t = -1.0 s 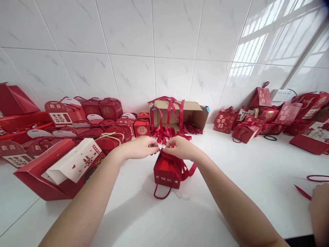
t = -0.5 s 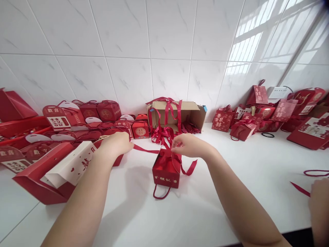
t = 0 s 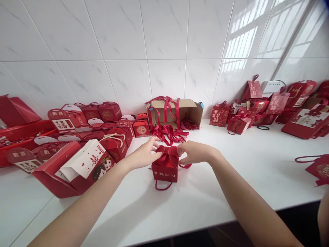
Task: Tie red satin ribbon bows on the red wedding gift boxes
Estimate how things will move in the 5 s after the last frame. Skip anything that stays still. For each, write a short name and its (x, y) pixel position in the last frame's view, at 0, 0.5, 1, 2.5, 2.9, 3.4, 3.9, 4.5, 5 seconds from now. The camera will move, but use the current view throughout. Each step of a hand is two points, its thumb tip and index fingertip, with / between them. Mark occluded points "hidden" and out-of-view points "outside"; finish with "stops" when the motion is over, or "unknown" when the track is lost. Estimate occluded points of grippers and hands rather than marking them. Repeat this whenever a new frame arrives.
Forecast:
red square gift box with red cord handle: (166, 167) (164, 177) (163, 176) (170, 189) stops
red satin ribbon: (169, 152) (166, 163) (163, 158) (169, 176) (169, 175) (169, 173) (169, 176) (166, 174) (161, 177)
left hand: (164, 153)/(161, 142) (156, 162)/(150, 168) (141, 152)/(130, 160) (145, 183)/(129, 191) (138, 193)/(137, 192) (140, 187)/(140, 178) (127, 187)/(126, 190) (107, 167)/(102, 171) (140, 129)/(140, 124)

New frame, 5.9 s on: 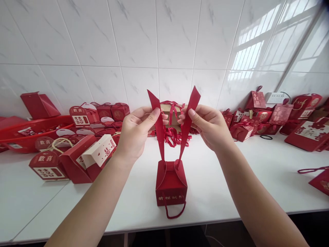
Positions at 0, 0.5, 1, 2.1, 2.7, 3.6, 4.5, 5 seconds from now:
red satin ribbon: (171, 162) (173, 132) (169, 134) (174, 171) (175, 173) (179, 164) (171, 167) (173, 166)
left hand: (162, 110)/(162, 112) (173, 132)/(169, 119) (160, 129)/(155, 115) (168, 171)/(161, 171) (161, 171)/(150, 178) (174, 159)/(172, 144) (163, 170)/(156, 178) (178, 155)/(182, 158)
right hand: (189, 111)/(183, 112) (177, 133)/(168, 133) (186, 136)/(174, 133) (183, 173)/(192, 183) (193, 172)/(201, 179) (182, 169)/(177, 160) (176, 167)/(173, 170) (172, 171)/(171, 179)

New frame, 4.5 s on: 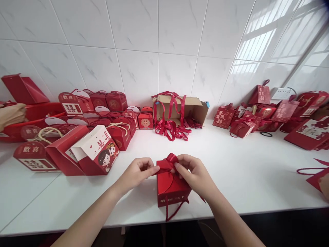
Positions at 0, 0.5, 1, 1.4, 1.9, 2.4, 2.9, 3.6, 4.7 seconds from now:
red square gift box with red cord handle: (173, 184) (169, 185) (171, 184) (172, 186) (171, 186) (170, 188) (172, 189) (168, 193) (165, 197)
red satin ribbon: (169, 164) (171, 163) (170, 164) (170, 164) (170, 165) (172, 164) (173, 167) (175, 176) (169, 179)
left hand: (160, 167)/(152, 174) (178, 152)/(182, 156) (162, 157)/(154, 165) (169, 166)/(168, 167) (169, 168)/(163, 171) (168, 166)/(166, 163) (171, 164)/(167, 155) (171, 175)/(173, 176) (163, 174)/(167, 175)
right hand: (175, 164)/(171, 167) (170, 169)/(169, 177) (172, 162)/(170, 174) (173, 162)/(171, 173) (175, 164)/(174, 166) (173, 170)/(170, 172) (175, 167)/(173, 177) (186, 168)/(179, 161) (180, 172)/(168, 171)

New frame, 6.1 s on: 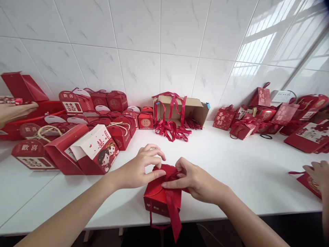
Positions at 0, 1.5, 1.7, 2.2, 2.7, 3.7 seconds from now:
red square gift box with red cord handle: (163, 193) (164, 195) (164, 194) (164, 194) (164, 195) (236, 135)
red satin ribbon: (170, 180) (171, 180) (173, 178) (173, 181) (173, 181) (240, 126)
left hand: (164, 173)/(157, 177) (171, 177)/(151, 176) (171, 172)/(152, 174) (172, 177)/(156, 181) (171, 178)/(155, 177) (146, 183)/(148, 175)
right hand: (179, 184)/(162, 187) (184, 173)/(183, 176) (182, 172)/(181, 171) (180, 173)/(181, 174) (181, 171)/(184, 173) (210, 178)/(235, 168)

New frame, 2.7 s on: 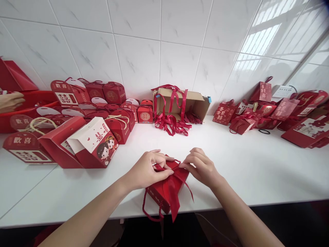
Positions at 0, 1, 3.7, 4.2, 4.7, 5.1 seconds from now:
red square gift box with red cord handle: (167, 187) (243, 125) stops
red satin ribbon: (174, 174) (246, 119) stops
red tapered gift box with couple picture: (60, 144) (60, 144) (91, 151) (132, 154) (154, 152) (187, 154)
cream and red gift box with cartoon couple: (94, 143) (94, 143) (120, 149) (154, 154) (172, 153) (206, 154)
left hand: (173, 171)/(157, 171) (148, 176)/(148, 168) (90, 166)/(97, 159) (127, 173)/(132, 159) (147, 173)/(154, 156) (174, 181)/(180, 154)
right hand: (182, 164)/(185, 166) (210, 171)/(234, 162) (216, 186)/(215, 174) unknown

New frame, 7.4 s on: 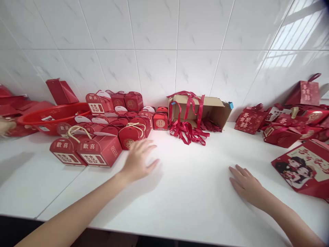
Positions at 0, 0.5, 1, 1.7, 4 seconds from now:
red gold-emblem box with gold rope handle: (133, 134) (134, 137) (137, 143) (158, 139) (157, 137)
left hand: (156, 158)/(156, 148) (149, 136)/(143, 120) (148, 141)/(145, 129) (171, 136)/(165, 125) (111, 120)/(105, 120)
right hand: (232, 178)/(230, 169) (179, 160)/(173, 156) stops

